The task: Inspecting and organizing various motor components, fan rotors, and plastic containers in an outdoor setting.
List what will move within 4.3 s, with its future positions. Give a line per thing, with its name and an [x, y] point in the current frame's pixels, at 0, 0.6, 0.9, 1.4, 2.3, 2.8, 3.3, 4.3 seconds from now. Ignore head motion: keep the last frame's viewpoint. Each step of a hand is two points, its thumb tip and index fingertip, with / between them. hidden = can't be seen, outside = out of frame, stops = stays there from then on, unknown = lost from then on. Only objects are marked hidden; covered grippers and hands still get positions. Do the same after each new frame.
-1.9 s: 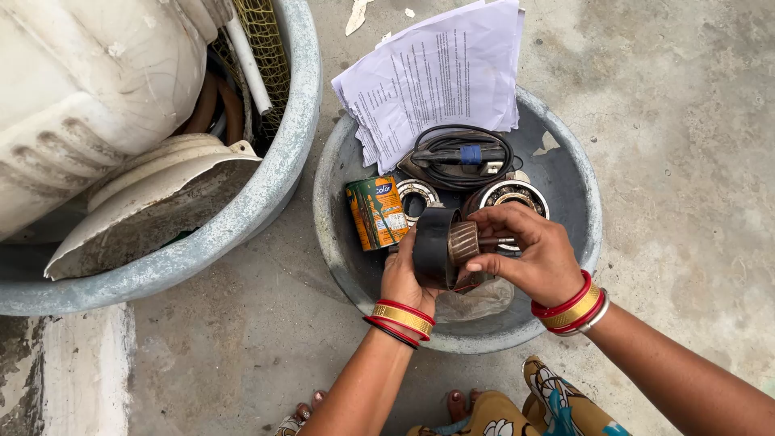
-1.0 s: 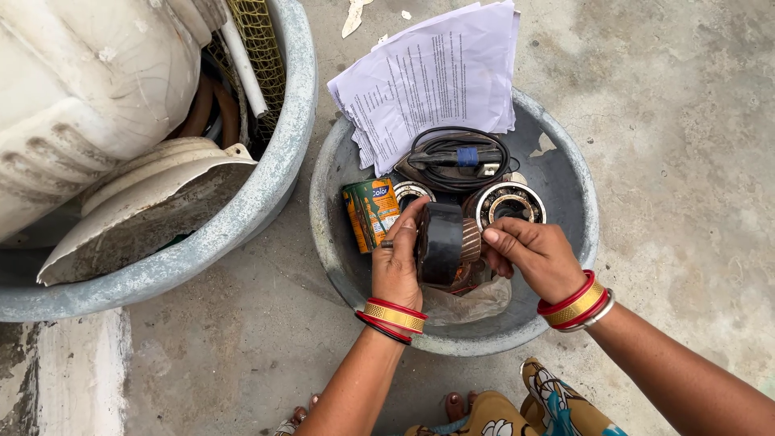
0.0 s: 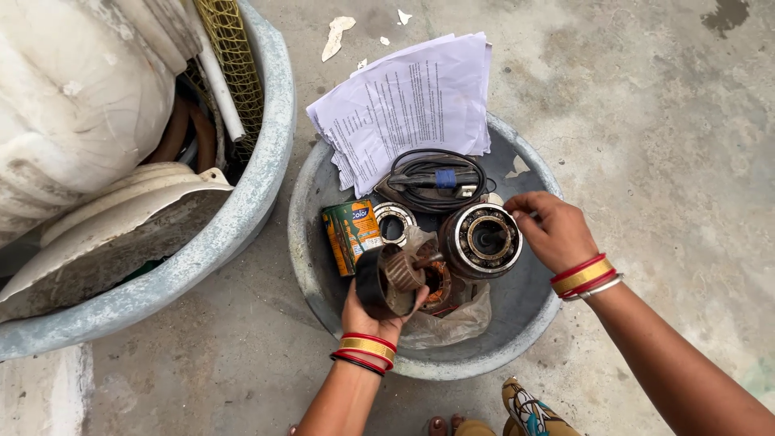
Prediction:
motor rotor with black round housing: [389, 280] [357, 266] [361, 267] [356, 270] [362, 273] [368, 272] [393, 265] [405, 266]
left hand: [361, 265]/[386, 255] [326, 256]/[353, 243] [330, 257]/[357, 243] [323, 258]/[349, 247] [330, 260]/[360, 249] [334, 261]/[363, 248] [363, 258]/[390, 247] [378, 253]/[407, 242]
right hand: [519, 212]/[510, 202] [396, 263]/[414, 251] [422, 235]/[426, 233] [403, 283]/[412, 273] [427, 228]/[430, 229] [431, 230]/[433, 228] [454, 231]/[457, 224] [465, 251]/[465, 238]

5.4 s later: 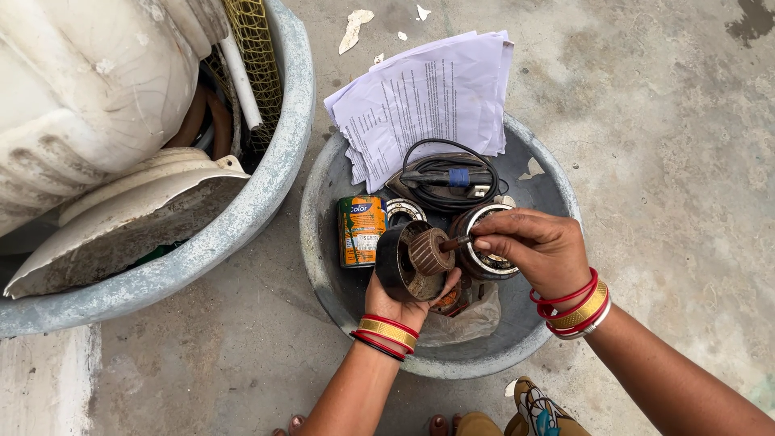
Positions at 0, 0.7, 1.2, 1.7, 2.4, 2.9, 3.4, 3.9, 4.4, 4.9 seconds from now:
motor rotor with black round housing: [415, 258] [415, 259] [406, 259] [364, 258] [367, 260] [367, 262] [369, 258] [370, 257] [373, 256] [378, 261]
left hand: [388, 246]/[419, 234] [388, 240]/[419, 232] [371, 247]/[398, 236] [336, 245]/[364, 234] [339, 250]/[367, 237] [339, 250]/[369, 237] [341, 244]/[370, 233] [341, 243]/[370, 231] [342, 242]/[374, 229] [356, 246]/[384, 235]
right hand: [483, 243]/[478, 228] [474, 257]/[467, 237] [465, 253]/[459, 233] [429, 254]/[439, 237] [428, 231]/[435, 234] [430, 238]/[434, 238] [443, 212]/[441, 213] [459, 230]/[460, 220] [490, 195]/[476, 192] [489, 241]/[508, 236]

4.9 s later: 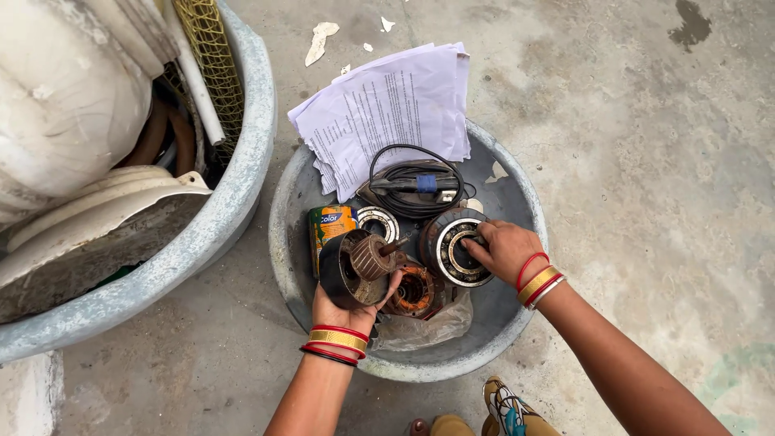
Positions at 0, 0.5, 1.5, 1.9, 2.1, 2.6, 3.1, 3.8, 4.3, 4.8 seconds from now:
motor rotor with black round housing: [357, 268] [360, 268] [355, 281] [316, 262] [317, 252] [342, 268] [336, 273] [347, 266] [360, 256] [358, 254]
old electric iron wrapped in black cord: [412, 189] [412, 189] [406, 189] [405, 194] [414, 216] [410, 189] stops
left hand: [335, 254]/[362, 242] [339, 255]/[363, 244] [326, 264]/[355, 253] [287, 255]/[315, 239] [278, 240]/[320, 230] [309, 252]/[346, 241] [309, 260]/[340, 246] [318, 256]/[349, 245] [327, 254]/[355, 241] [323, 251]/[353, 240]
right hand: [463, 243]/[482, 237] [476, 199]/[472, 195] [425, 226]/[452, 210] [429, 213]/[443, 196] [420, 222]/[422, 211] [423, 234]/[414, 230] [409, 230]/[410, 227] [410, 212]/[410, 210] [408, 237]/[406, 228] [416, 228]/[405, 224]

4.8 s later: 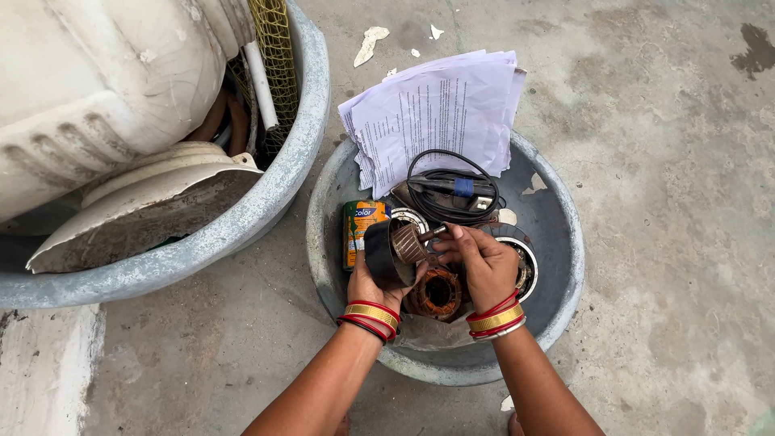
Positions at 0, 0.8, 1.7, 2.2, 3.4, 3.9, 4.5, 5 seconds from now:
motor rotor with black round housing: [395, 252] [394, 254] [392, 254] [380, 250] [374, 257] [376, 256] stops
left hand: [359, 246]/[388, 238] [363, 240]/[390, 234] [362, 238]/[384, 235] [348, 241]/[379, 235] [340, 249]/[370, 243] [346, 246]/[369, 242] [345, 251]/[375, 248] [349, 250]/[375, 248]
right hand: [458, 230]/[446, 226] [452, 246]/[453, 230] [442, 258]/[440, 230] [519, 205]/[510, 194] [439, 247]/[446, 225] [488, 205]/[476, 200] [495, 226]/[514, 220] [508, 260]/[532, 261]

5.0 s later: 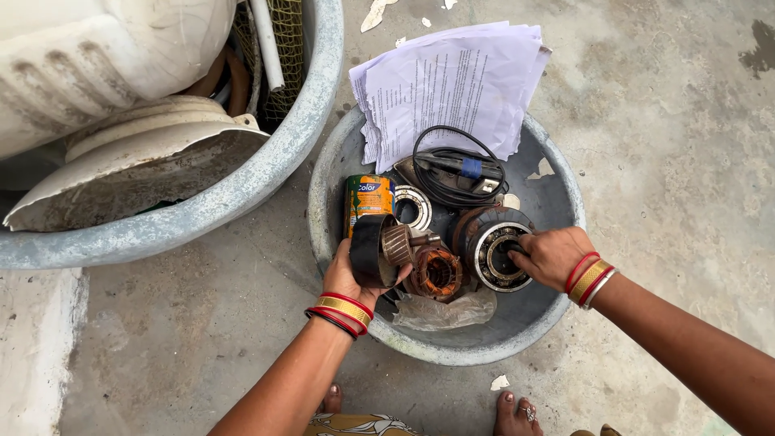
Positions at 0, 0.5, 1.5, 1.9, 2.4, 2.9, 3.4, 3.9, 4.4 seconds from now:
old electric iron wrapped in black cord: [455, 173] [455, 173] [442, 170] [438, 168] [447, 175] stops
right hand: [512, 256]/[536, 259] [516, 269]/[541, 274] [463, 181]/[457, 152] [458, 179]/[451, 154] [449, 232]/[452, 226] [442, 222]/[446, 224] [437, 217]/[439, 219] stops

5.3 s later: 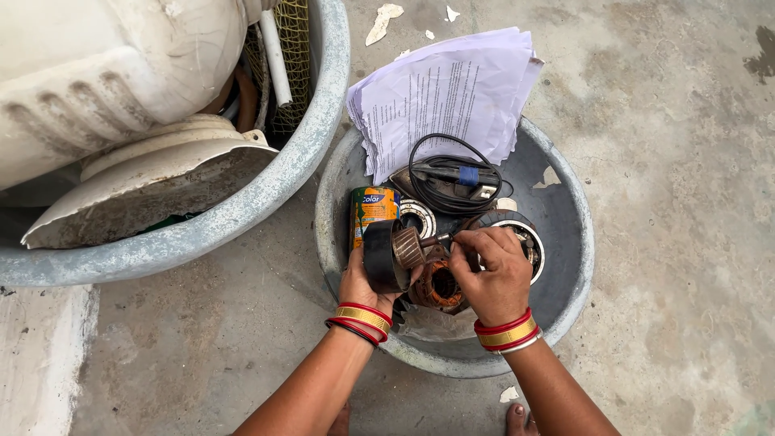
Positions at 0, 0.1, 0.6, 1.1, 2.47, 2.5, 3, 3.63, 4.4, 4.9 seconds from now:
motor rotor with black round housing: [392, 254] [394, 255] [393, 256] [393, 254] [385, 250] [385, 250] [377, 250] stops
left hand: [363, 238]/[387, 237] [362, 242]/[385, 239] [363, 240]/[383, 238] [361, 234]/[381, 233] [356, 237]/[374, 232] [354, 237]/[372, 231] [344, 237]/[363, 229] stops
right hand: [456, 245]/[458, 237] [454, 246]/[455, 239] [457, 252]/[462, 229] [454, 252]/[457, 215] [508, 208]/[504, 191] [520, 200]/[517, 183] [441, 233]/[451, 224] [449, 245]/[456, 236] [471, 209]/[450, 199] [507, 245]/[532, 236]

